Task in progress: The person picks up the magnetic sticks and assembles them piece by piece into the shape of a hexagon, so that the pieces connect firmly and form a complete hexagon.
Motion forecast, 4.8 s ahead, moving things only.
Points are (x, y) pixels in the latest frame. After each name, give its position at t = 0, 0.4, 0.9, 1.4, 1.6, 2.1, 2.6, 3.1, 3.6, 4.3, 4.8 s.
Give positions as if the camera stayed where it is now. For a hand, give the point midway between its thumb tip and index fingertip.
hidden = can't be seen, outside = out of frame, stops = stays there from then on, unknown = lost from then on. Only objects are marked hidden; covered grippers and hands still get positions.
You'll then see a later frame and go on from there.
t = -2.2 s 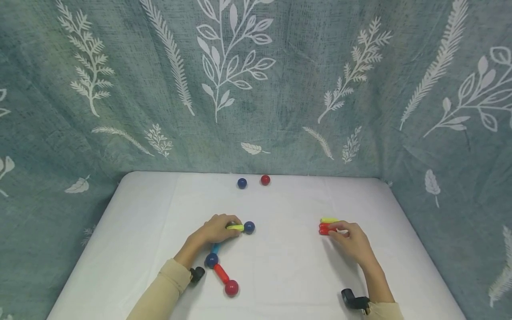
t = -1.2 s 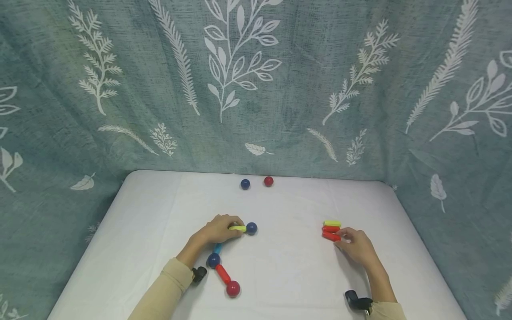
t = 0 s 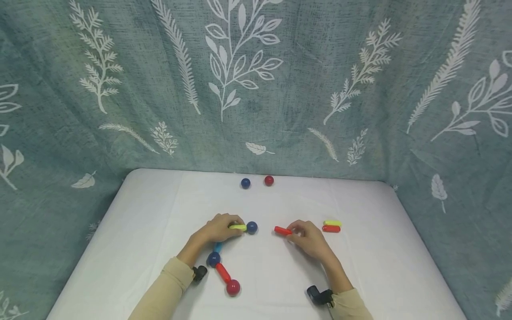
chain of magnetic sticks and balls: (218, 249) (217, 248) (218, 249) (217, 254) (220, 258) (222, 267) (221, 269) stops
red magnetic stick: (283, 231) (271, 231) (265, 229) (259, 228) (255, 228) (251, 229) (248, 229) stops
red magnetic ball: (269, 180) (269, 180) (269, 180) (269, 180) (269, 180) (269, 180) (269, 180) (269, 180) (269, 180) (270, 181) (269, 193)
left hand: (250, 227) (250, 227) (250, 227) (244, 227) (241, 230) (236, 237) (249, 226) stops
right hand: (292, 231) (280, 230) (275, 227) (269, 227) (266, 226) (261, 226) (259, 226) (256, 227) (271, 192) (275, 179) (273, 192)

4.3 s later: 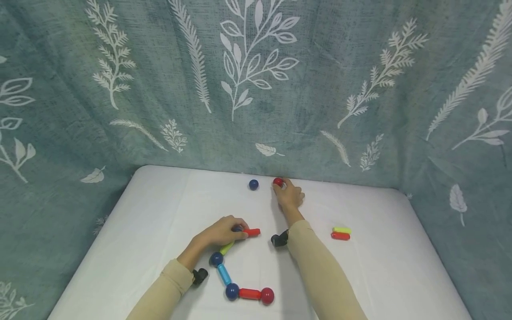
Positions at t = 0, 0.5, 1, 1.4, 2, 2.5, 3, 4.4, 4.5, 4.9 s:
red magnetic stick: (341, 236) (341, 236) (341, 236) (341, 236) (341, 236) (341, 236) (341, 236) (313, 238) (306, 237) (290, 237)
red magnetic ball: (278, 183) (277, 196) (271, 228) (266, 231) (264, 233) stops
right hand: (284, 181) (282, 194) (275, 226) (271, 229) (269, 230) (270, 229) (317, 233) (320, 238) (314, 237) (298, 237)

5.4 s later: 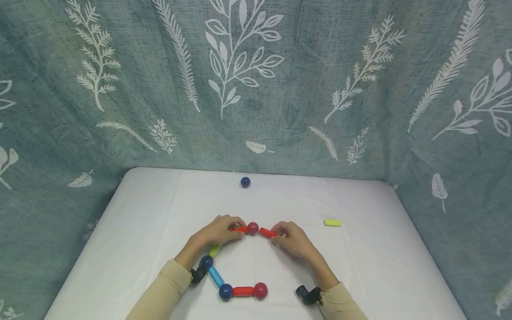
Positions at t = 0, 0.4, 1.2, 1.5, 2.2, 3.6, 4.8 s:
chain of magnetic sticks and balls: (216, 276) (215, 278) (219, 299) stops
red magnetic stick: (240, 230) (239, 230) (227, 242) (224, 243) stops
red magnetic stick: (268, 233) (264, 231) (251, 228) (248, 229) (248, 228) (249, 229) (250, 237)
red magnetic ball: (253, 228) (251, 228) hidden hidden hidden hidden (236, 231)
blue magnetic ball: (245, 182) (245, 182) (245, 182) (245, 182) (245, 182) (269, 211) (263, 242)
right hand: (277, 233) (273, 230) (261, 225) (257, 226) (261, 185) (275, 209) (269, 239)

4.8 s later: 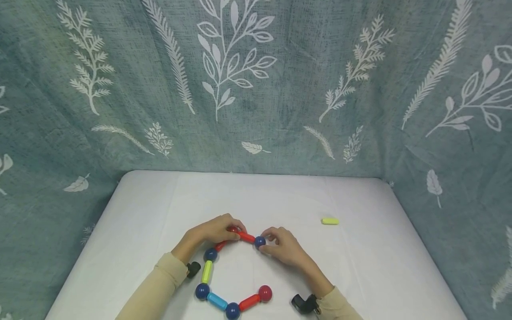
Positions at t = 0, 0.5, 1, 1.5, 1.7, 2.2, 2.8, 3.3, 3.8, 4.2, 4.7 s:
chain of magnetic sticks and balls: (217, 301) (217, 301) (217, 301) (217, 301) (217, 301) (217, 301) (217, 301) (217, 301) (216, 301) (216, 295) (224, 283)
red magnetic stick: (221, 245) (220, 245) (220, 245) (220, 245) (220, 245) (221, 245) (221, 245) (221, 245) (222, 243) (223, 241) (229, 233)
yellow magnetic stick: (330, 221) (330, 221) (329, 221) (330, 221) (329, 222) (309, 233) (280, 253) (270, 253) stops
left hand: (249, 234) (249, 233) (249, 234) (249, 234) (249, 234) (249, 234) (249, 234) (249, 234) (253, 254) (264, 291) (270, 276)
right hand: (266, 239) (300, 226) (331, 217) (333, 219) (332, 220) (313, 230) (283, 250) (274, 252) stops

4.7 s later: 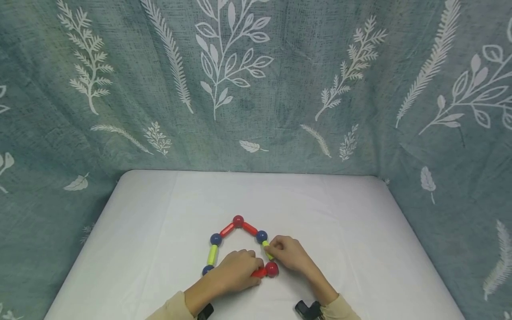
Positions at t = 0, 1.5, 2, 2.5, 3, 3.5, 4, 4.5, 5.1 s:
chain of magnetic sticks and balls: (222, 280) (225, 213) (229, 211) (239, 207) (240, 208) (239, 208) (240, 206) stops
red magnetic stick: (227, 230) (260, 204) (266, 206) (281, 210) stops
red magnetic stick: (250, 229) (268, 221) (272, 223) (283, 227) (284, 228) stops
red magnetic ball: (238, 221) (271, 209) (277, 212) (292, 217) (296, 217) (291, 219) (289, 217) stops
blue magnetic ball: (262, 236) (264, 234) (265, 236) (273, 236) stops
yellow magnetic stick: (268, 251) (253, 243) (254, 243) (258, 239) stops
left hand: (268, 272) (240, 229) (237, 213) (243, 209) stops
right hand: (272, 246) (281, 210) (279, 210) (293, 215) stops

